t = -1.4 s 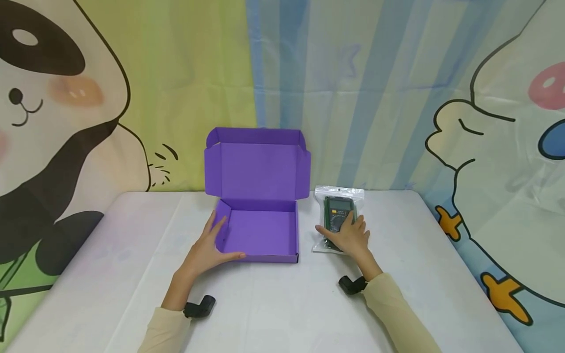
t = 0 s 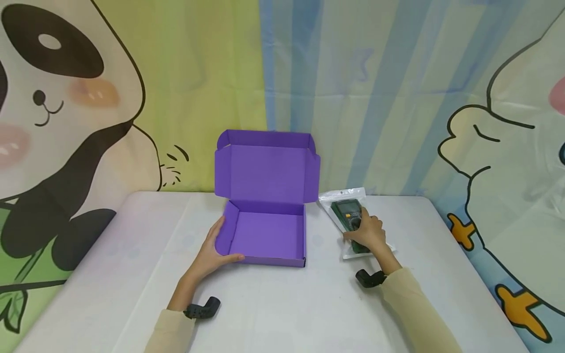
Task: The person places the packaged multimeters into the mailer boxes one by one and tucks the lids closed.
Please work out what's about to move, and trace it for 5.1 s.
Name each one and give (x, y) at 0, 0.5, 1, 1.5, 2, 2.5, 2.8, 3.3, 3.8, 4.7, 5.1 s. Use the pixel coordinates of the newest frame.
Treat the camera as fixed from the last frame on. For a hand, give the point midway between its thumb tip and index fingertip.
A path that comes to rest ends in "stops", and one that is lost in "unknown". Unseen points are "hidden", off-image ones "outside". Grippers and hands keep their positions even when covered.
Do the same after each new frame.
green multimeter in plastic bag: (352, 224) (356, 223) (353, 221) (343, 227) (321, 244) (314, 247) (309, 244) (308, 241) (303, 237) (293, 233) (287, 235)
right hand: (353, 222) (358, 220) (355, 220) (341, 228) (317, 249) (310, 256) (306, 252) (304, 248) (300, 243) (288, 242) (282, 244)

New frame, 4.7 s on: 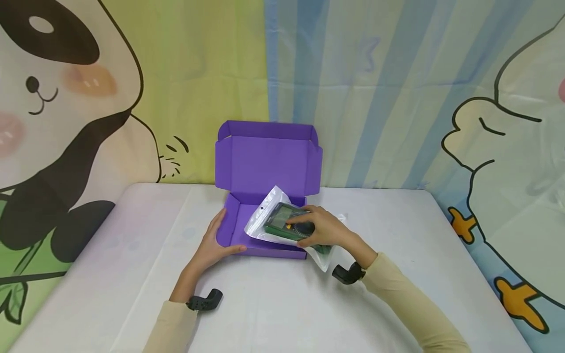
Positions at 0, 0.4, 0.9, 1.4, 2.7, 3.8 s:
green multimeter in plastic bag: (295, 227) (290, 229) (287, 230) (284, 231) (271, 230) (262, 228)
right hand: (290, 236) (284, 238) (282, 240) (279, 241) (267, 238) (258, 236)

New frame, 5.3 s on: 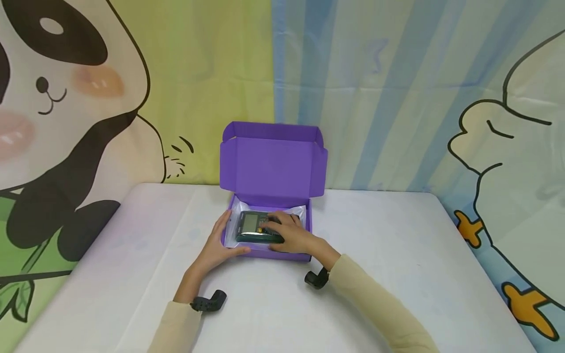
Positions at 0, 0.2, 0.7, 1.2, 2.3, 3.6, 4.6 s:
left hand: (236, 229) (235, 229) (226, 222) (220, 201) (224, 181) (234, 190) (233, 198)
right hand: (262, 238) (267, 241) (290, 242) (341, 209) (324, 181) (310, 188) (304, 202)

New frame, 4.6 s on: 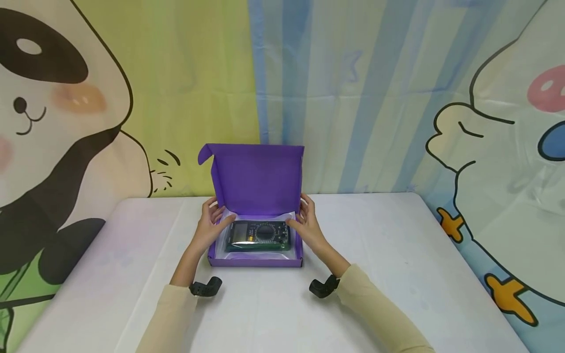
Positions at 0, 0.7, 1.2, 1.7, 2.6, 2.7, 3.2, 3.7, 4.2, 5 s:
purple mailer box: (257, 206) (257, 211) (257, 216) (256, 224) (256, 220) (256, 222) (256, 230) stops
left hand: (222, 207) (221, 212) (222, 216) (220, 216) (216, 210) (217, 212) (220, 217) (213, 213) (204, 210) (204, 217)
right hand: (292, 207) (294, 210) (295, 213) (297, 218) (303, 205) (303, 207) (303, 208) (301, 208) (294, 217) (298, 220)

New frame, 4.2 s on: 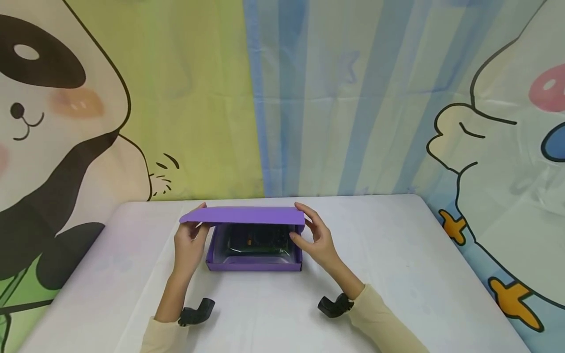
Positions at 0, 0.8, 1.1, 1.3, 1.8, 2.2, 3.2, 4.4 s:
left hand: (201, 214) (201, 221) (203, 227) (203, 229) (204, 239) (206, 245) (208, 257) (209, 263)
right hand: (293, 220) (297, 223) (292, 230) (292, 229) (294, 239) (294, 246) (294, 257) (294, 263)

